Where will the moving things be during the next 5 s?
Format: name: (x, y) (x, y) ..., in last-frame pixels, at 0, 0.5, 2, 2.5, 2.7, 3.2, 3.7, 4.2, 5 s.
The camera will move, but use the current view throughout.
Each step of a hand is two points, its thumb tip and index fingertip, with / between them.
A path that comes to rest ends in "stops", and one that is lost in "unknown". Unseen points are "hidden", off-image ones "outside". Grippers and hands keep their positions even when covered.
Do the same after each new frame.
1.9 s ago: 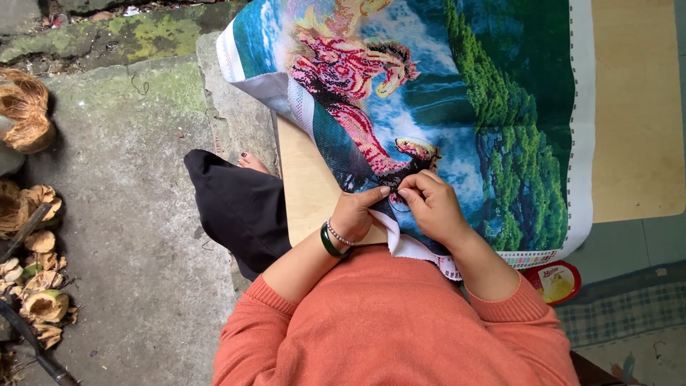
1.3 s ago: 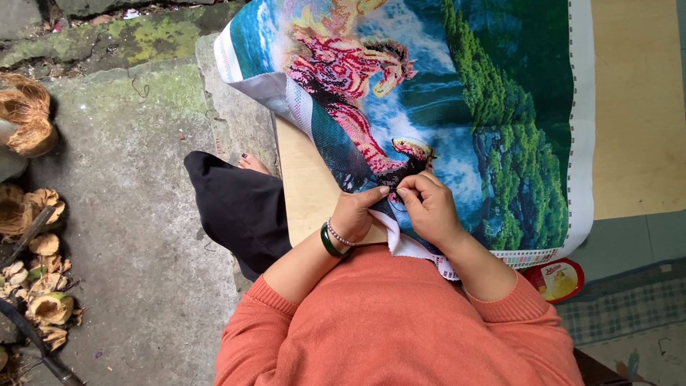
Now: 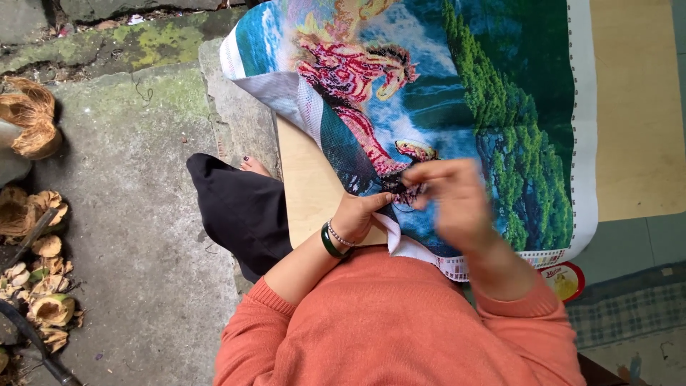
needle with black thread: (404, 179) (667, 266) (396, 190) (395, 192) (394, 192) (395, 192) (396, 192) (396, 192) (628, 100)
left hand: (399, 191)/(390, 170) (395, 191)/(385, 174) (387, 194)/(379, 180) (389, 187)/(382, 173) (389, 185)/(382, 169) (388, 185)/(382, 168) (389, 185)/(382, 168) (395, 193)/(389, 172) (389, 196)/(384, 193)
right hand: (445, 185)/(432, 179) (646, 283)/(680, 253) (403, 189)/(400, 188) (400, 189)/(398, 191) (399, 189)/(398, 192) (400, 190)/(398, 193) (401, 190)/(399, 192) (402, 190)/(402, 186) (674, 124)/(638, 132)

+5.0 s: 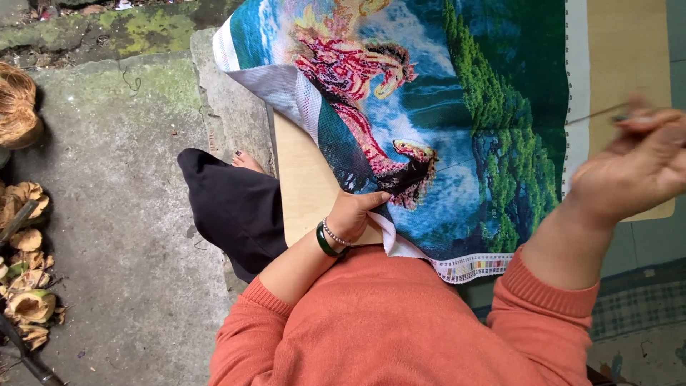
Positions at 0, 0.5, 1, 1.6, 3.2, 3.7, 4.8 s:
needle with black thread: (630, 104) (412, 180) (393, 191) (393, 190) (663, 134) (396, 191) (395, 189)
left hand: (387, 195)/(382, 192) (392, 190)/(382, 171) (392, 189)/(382, 169) stops
right hand: (675, 129)/(639, 137) (425, 185)/(416, 179) (404, 193)/(398, 190) (402, 190)/(398, 188) outside/(672, 144) (407, 193)/(400, 190) (406, 190)/(400, 188)

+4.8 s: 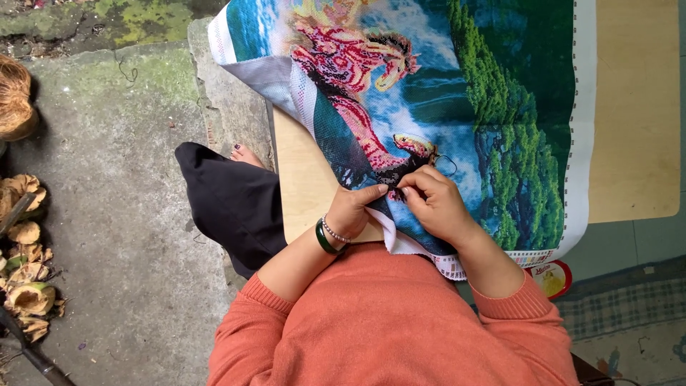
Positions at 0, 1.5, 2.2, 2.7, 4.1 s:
needle with black thread: (394, 187) (394, 185) (382, 180) (673, 157) (396, 188)
right hand: (406, 187)/(400, 185) (402, 181)/(396, 183) (395, 192)/(374, 192) outside/(681, 176) (402, 187)/(400, 185)

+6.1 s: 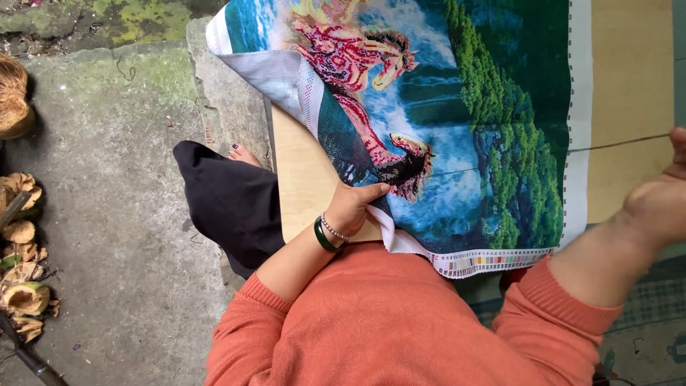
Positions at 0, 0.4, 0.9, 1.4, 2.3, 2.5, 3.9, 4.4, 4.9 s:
needle with black thread: hidden (408, 182) (393, 188) (392, 189) (391, 188) (391, 188) (674, 171) (393, 191) (393, 189)

